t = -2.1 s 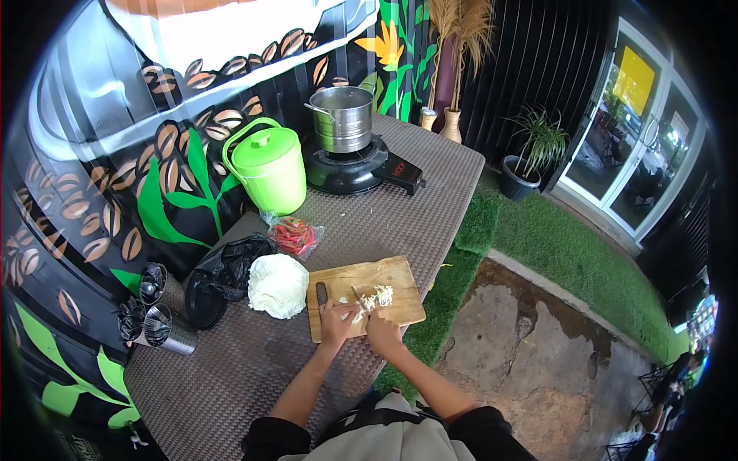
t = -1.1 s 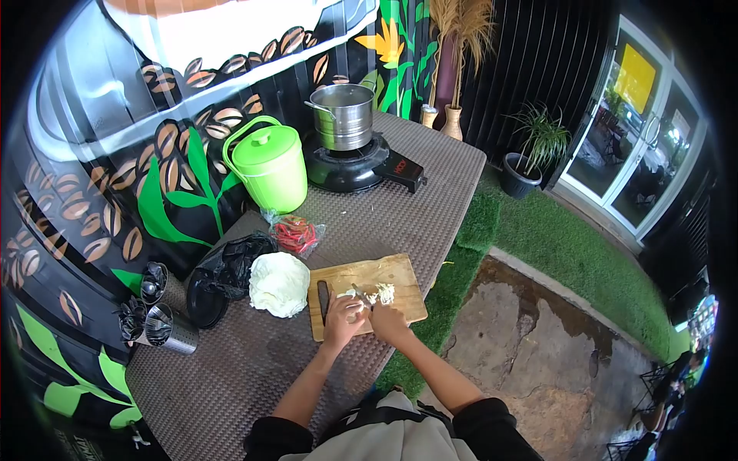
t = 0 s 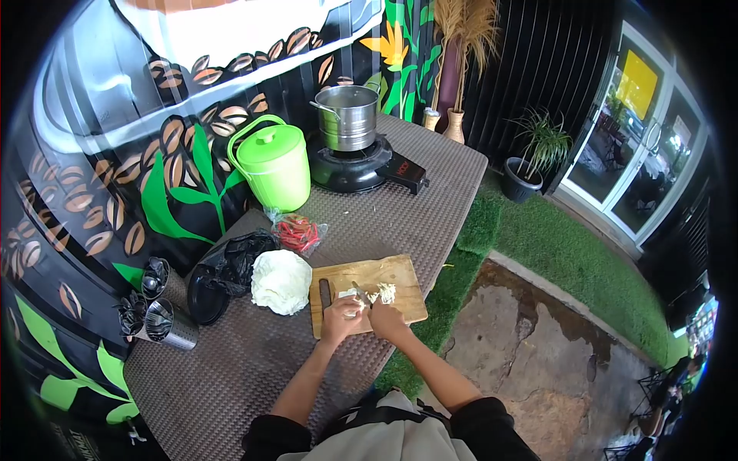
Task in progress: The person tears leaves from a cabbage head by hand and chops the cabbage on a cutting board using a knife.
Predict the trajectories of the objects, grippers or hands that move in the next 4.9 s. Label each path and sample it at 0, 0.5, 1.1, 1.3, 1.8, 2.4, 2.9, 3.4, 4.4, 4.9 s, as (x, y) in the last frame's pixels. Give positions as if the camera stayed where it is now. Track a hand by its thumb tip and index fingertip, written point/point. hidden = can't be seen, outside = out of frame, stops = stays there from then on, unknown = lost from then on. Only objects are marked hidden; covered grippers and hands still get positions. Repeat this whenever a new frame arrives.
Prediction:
right hand: (373, 318)/(378, 307) (372, 321)/(378, 318) (381, 314)/(391, 310) (380, 319)/(390, 316) (383, 320)/(391, 320) (377, 324)/(386, 322) (373, 323)/(382, 320) stops

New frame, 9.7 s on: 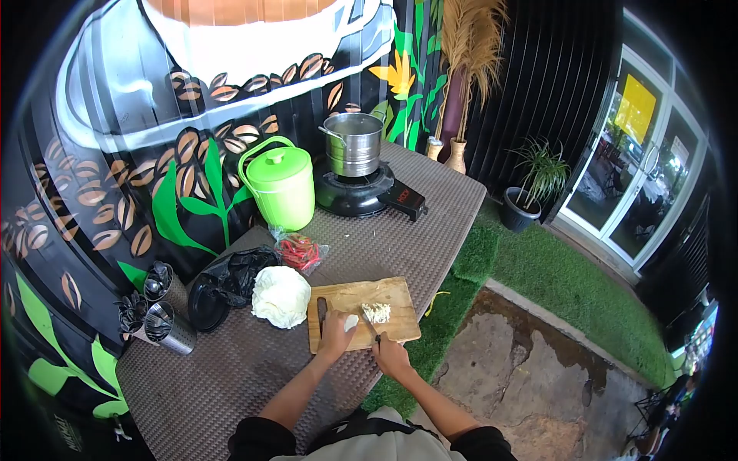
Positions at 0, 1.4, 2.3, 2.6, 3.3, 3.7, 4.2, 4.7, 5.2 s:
kitchen knife: (371, 325) (363, 317) (361, 318) (358, 315) (360, 316) (359, 322) stops
right hand: (374, 342)/(384, 341) (367, 335)/(377, 331) (364, 341)/(375, 339) (364, 333)/(374, 330) (364, 331)/(374, 332) (360, 340)/(371, 337) stops

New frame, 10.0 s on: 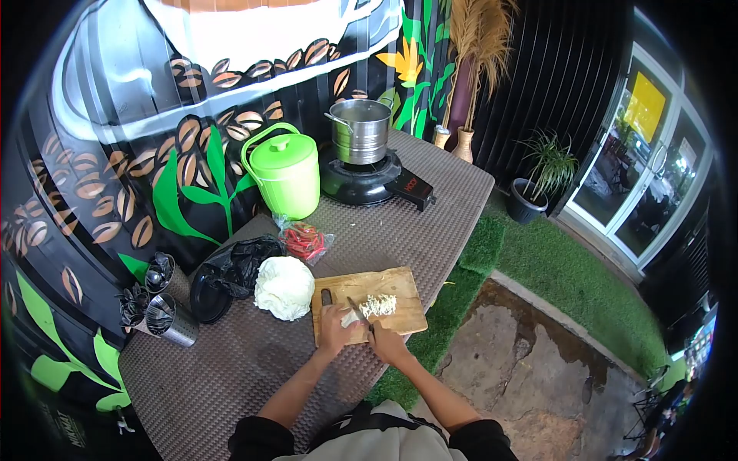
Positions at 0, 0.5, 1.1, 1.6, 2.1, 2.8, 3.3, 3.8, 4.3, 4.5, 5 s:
kitchen knife: (359, 312) (372, 318) (373, 321) (371, 320) (367, 311) (368, 319) (365, 314) (365, 310) (370, 312) (369, 315) (363, 308)

